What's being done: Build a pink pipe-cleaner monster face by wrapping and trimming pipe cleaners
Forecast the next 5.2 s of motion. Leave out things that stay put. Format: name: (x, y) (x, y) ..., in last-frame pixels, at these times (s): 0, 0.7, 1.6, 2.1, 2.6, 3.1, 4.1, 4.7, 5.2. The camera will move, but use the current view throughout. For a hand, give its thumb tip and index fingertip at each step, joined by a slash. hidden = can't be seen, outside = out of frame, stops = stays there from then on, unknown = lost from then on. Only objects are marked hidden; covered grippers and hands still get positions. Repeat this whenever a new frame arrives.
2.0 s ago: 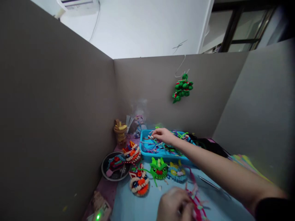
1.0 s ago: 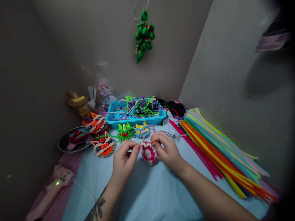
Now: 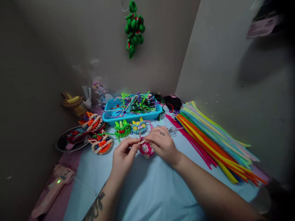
pink pipe-cleaner monster face: (147, 149) (143, 141) (137, 138) (136, 139) (137, 139) (136, 139) (133, 138) (136, 138) (136, 140)
left hand: (137, 144)/(138, 141) (138, 147)/(140, 147) (136, 145)/(137, 146) (136, 145)/(137, 147) (136, 145)/(137, 146) (138, 147)/(138, 148) (138, 147)/(139, 150) (135, 147)/(139, 147) (136, 150)/(140, 148)
right hand: (149, 139)/(144, 138) (151, 136)/(149, 137) (146, 144)/(144, 147) (145, 145)/(143, 149) (143, 145)/(141, 148) (144, 144)/(143, 147) (143, 145)/(141, 147) stops

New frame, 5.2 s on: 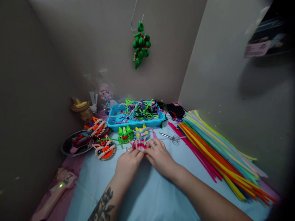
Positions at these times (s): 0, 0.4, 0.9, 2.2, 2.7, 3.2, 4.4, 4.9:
left hand: (139, 157)/(143, 156) (139, 157)/(142, 158) (140, 158)/(141, 158) (140, 154)/(143, 155) (138, 157)/(143, 154) (136, 146)/(136, 147) (139, 153)/(144, 157) (144, 154)/(145, 155)
right hand: (145, 155)/(144, 155) (146, 155)/(145, 157) (146, 156)/(145, 157) (153, 149)/(150, 144) (150, 155)/(144, 152) (148, 150)/(143, 151) (169, 105)/(170, 104) unknown

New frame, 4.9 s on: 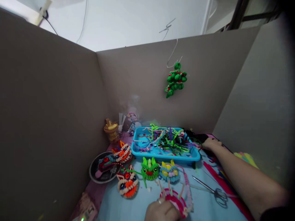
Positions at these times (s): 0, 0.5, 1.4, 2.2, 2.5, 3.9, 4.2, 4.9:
pink pipe-cleaner monster face: (173, 202) (174, 203) (174, 199) (175, 198) (178, 198) (177, 201) (179, 204) (181, 213)
left hand: (182, 214)/(182, 213) (182, 216)/(182, 214) (176, 211)/(182, 215) (174, 206)/(176, 206) (177, 212)/(180, 213) (174, 206)/(178, 210) (175, 208)/(179, 210) (176, 214)/(178, 213)

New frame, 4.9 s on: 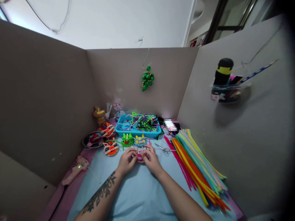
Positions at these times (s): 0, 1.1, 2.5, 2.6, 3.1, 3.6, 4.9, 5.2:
pink pipe-cleaner monster face: (140, 156) (140, 154) (138, 152) (139, 152) (140, 156) (135, 148) (140, 151) (138, 151)
left hand: (137, 156)/(138, 156) (137, 156)/(139, 157) (137, 157)/(136, 150) (138, 158)/(139, 154) (139, 158)/(138, 153) (132, 150)/(135, 145) (134, 149)/(137, 148) (133, 151)/(135, 146)
right hand: (143, 155)/(142, 157) (144, 154)/(142, 151) (147, 150)/(147, 148) (148, 150)/(148, 147) (149, 148)/(148, 145) (146, 150)/(145, 148) (146, 150)/(147, 145) (144, 152)/(144, 146)

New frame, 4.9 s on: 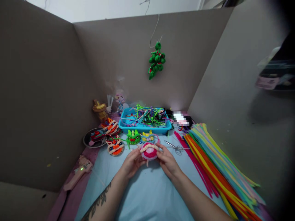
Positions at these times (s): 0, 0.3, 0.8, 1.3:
pink pipe-cleaner monster face: (149, 152) (147, 152) (144, 153) (147, 161)
left hand: (142, 150)/(145, 148) (141, 152)/(142, 146) (138, 154)/(140, 145) (148, 180)/(140, 152)
right hand: (156, 152)/(157, 144) (154, 154)/(153, 145) (153, 158)/(148, 155) (151, 170)/(149, 173)

